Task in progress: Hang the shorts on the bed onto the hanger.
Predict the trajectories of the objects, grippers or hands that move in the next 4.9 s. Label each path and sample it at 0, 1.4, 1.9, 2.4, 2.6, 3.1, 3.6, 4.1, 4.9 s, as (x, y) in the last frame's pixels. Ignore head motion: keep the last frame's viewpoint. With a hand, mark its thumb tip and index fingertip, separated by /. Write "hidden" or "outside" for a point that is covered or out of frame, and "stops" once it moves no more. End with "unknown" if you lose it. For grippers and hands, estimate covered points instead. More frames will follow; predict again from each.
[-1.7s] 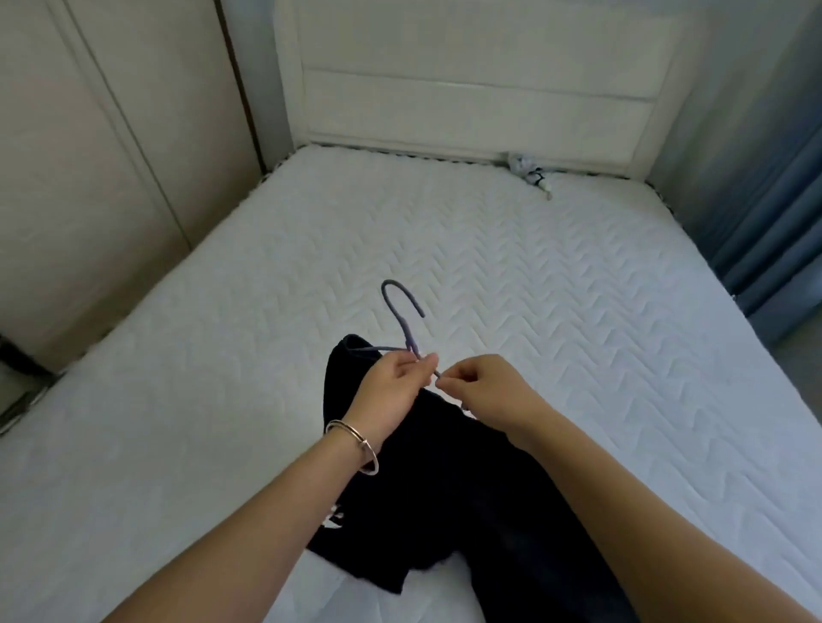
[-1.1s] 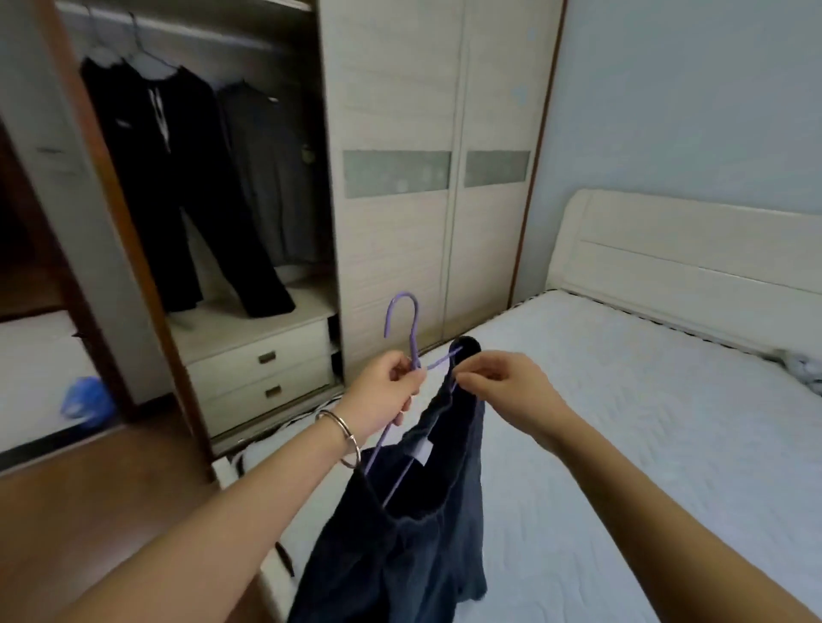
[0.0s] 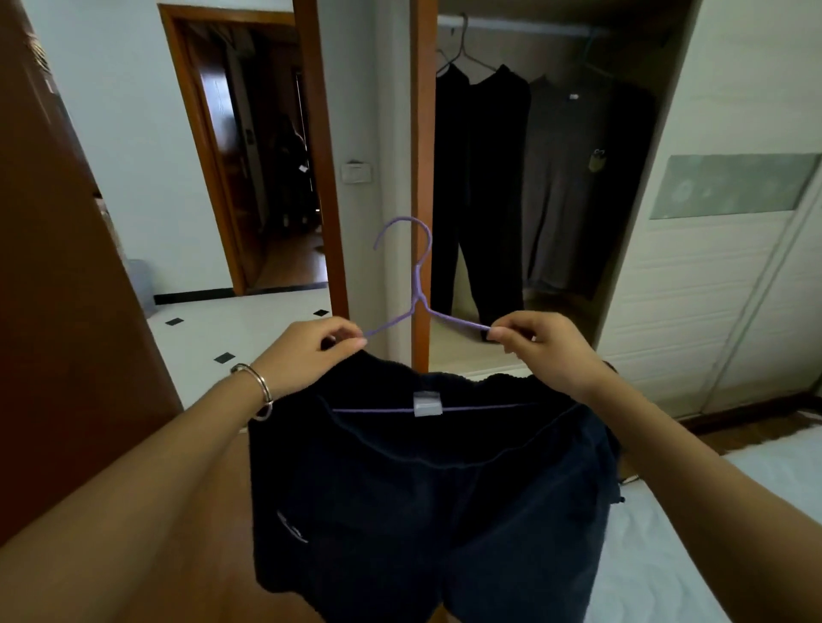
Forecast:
navy shorts on a purple hanger: (434, 507) (474, 268) (505, 277) (537, 278) (567, 265) (598, 223) (577, 210) (583, 210) (524, 193)
left hand: (364, 338)/(373, 334) (461, 232)/(476, 202) (486, 214)/(484, 212) (528, 204)/(542, 204) (547, 200)/(555, 206) (602, 171)/(605, 175) (571, 157)/(572, 161) (563, 169)/(567, 175) (522, 170)/(519, 177)
right hand: (489, 327)/(482, 333) (526, 190)/(520, 200) (551, 179)/(550, 193) (595, 176)/(589, 189) (615, 169)/(612, 182) (623, 156)/(623, 161) (622, 166)/(623, 165) (599, 180)/(599, 181) (504, 83)/(497, 77)

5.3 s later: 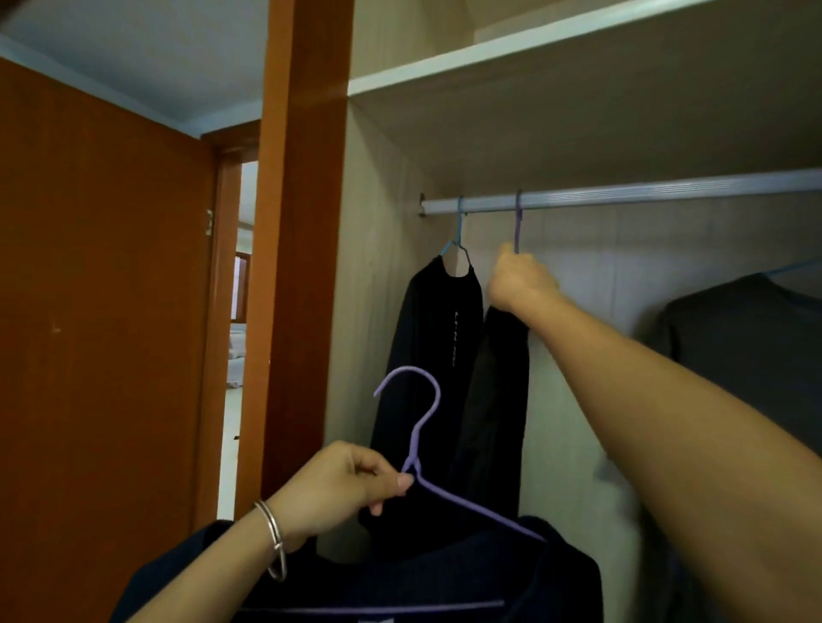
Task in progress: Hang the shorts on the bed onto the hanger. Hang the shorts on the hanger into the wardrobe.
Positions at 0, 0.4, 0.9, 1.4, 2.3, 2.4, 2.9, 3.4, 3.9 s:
navy shorts on a purple hanger: (385, 588) (450, 571) (528, 607) (488, 611) (640, 584) (623, 528) (540, 382) (558, 393) (495, 448)
black drawstring trousers on a purple hanger: (498, 424) (576, 414) (697, 460) (625, 365) (625, 365) (625, 365) (625, 365) (625, 365) (688, 370)
black Li-Ning shirt on a blue hanger: (430, 372) (430, 372) (430, 372) (430, 372) (430, 372) (430, 372) (439, 379) (454, 377) (447, 380)
left hand: (416, 473)/(414, 496) (462, 433)/(458, 457) (533, 469)/(532, 492) (520, 458)/(514, 481) (466, 350)/(474, 334) (464, 321)/(470, 300) (442, 262)/(438, 264) (475, 272)/(472, 276) (467, 263)/(465, 267)
right hand: (501, 277)/(508, 261) (663, 272)/(668, 273) (821, 279)/outside (578, 394)/(577, 395) (642, 397)/(640, 412) (614, 335)/(608, 343) (547, 229)/(547, 231) (559, 249)/(565, 257) (658, 255)/(655, 263)

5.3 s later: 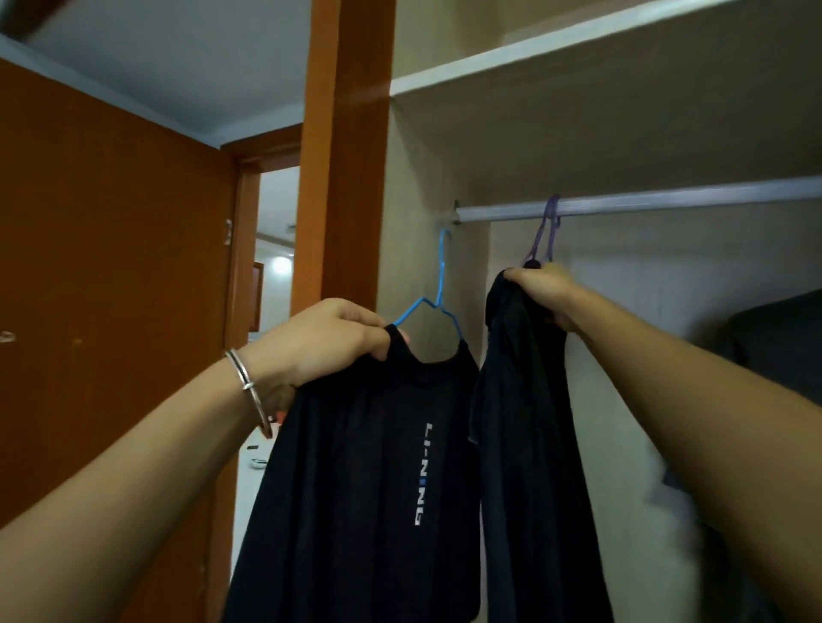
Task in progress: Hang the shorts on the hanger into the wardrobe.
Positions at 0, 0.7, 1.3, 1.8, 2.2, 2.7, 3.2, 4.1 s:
navy shorts on a purple hanger: (511, 450) (511, 450) (511, 450) (511, 450) (657, 466) (527, 442) (527, 442) hidden
black drawstring trousers on a purple hanger: (565, 475) (650, 527) (650, 527) (650, 527) (737, 367) (615, 366) stops
black Li-Ning shirt on a blue hanger: (372, 501) outside outside outside outside outside outside outside
gray T-shirt on a blue hanger: (777, 372) (777, 372) (777, 372) (777, 372) (777, 372) (777, 372) (777, 372) outside
left hand: (385, 351)/(415, 350) outside outside outside outside/(743, 445) (654, 496)/(611, 437) outside outside
right hand: (504, 271)/(512, 283) (432, 540)/(420, 552) outside outside outside outside outside outside

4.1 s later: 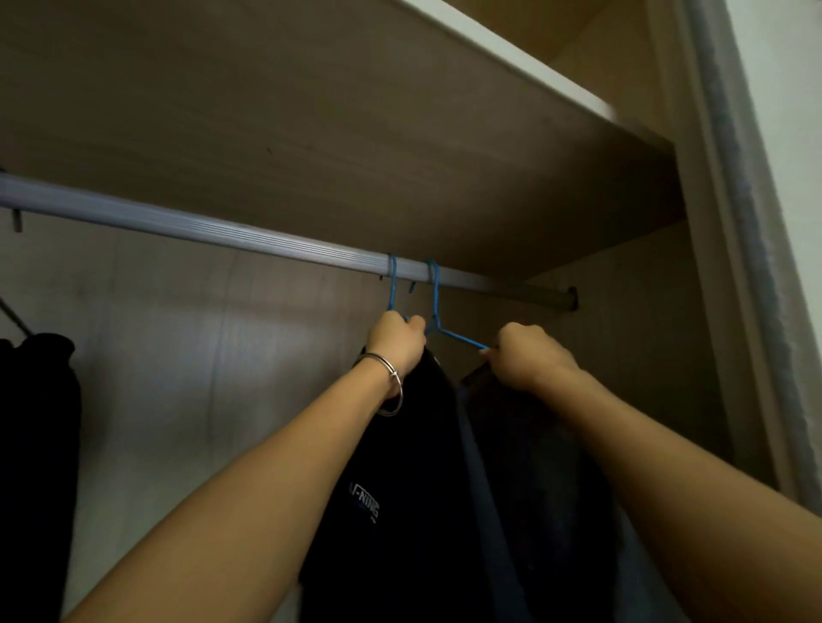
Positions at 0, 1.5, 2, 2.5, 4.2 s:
black drawstring trousers on a purple hanger: (36, 482) outside outside outside outside
black Li-Ning shirt on a blue hanger: (405, 514) (367, 467) stops
left hand: (417, 323)/(424, 342) outside outside outside unknown
right hand: (482, 348)/(496, 356) outside outside outside outside

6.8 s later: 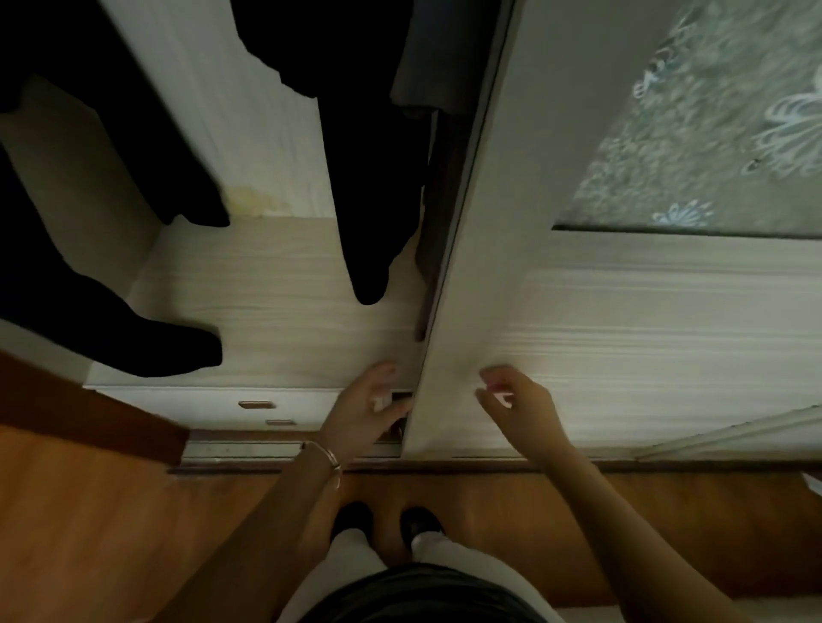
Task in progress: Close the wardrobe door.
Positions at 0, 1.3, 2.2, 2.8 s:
white sliding wardrobe door: (642, 244) (376, 96) (53, 65) outside

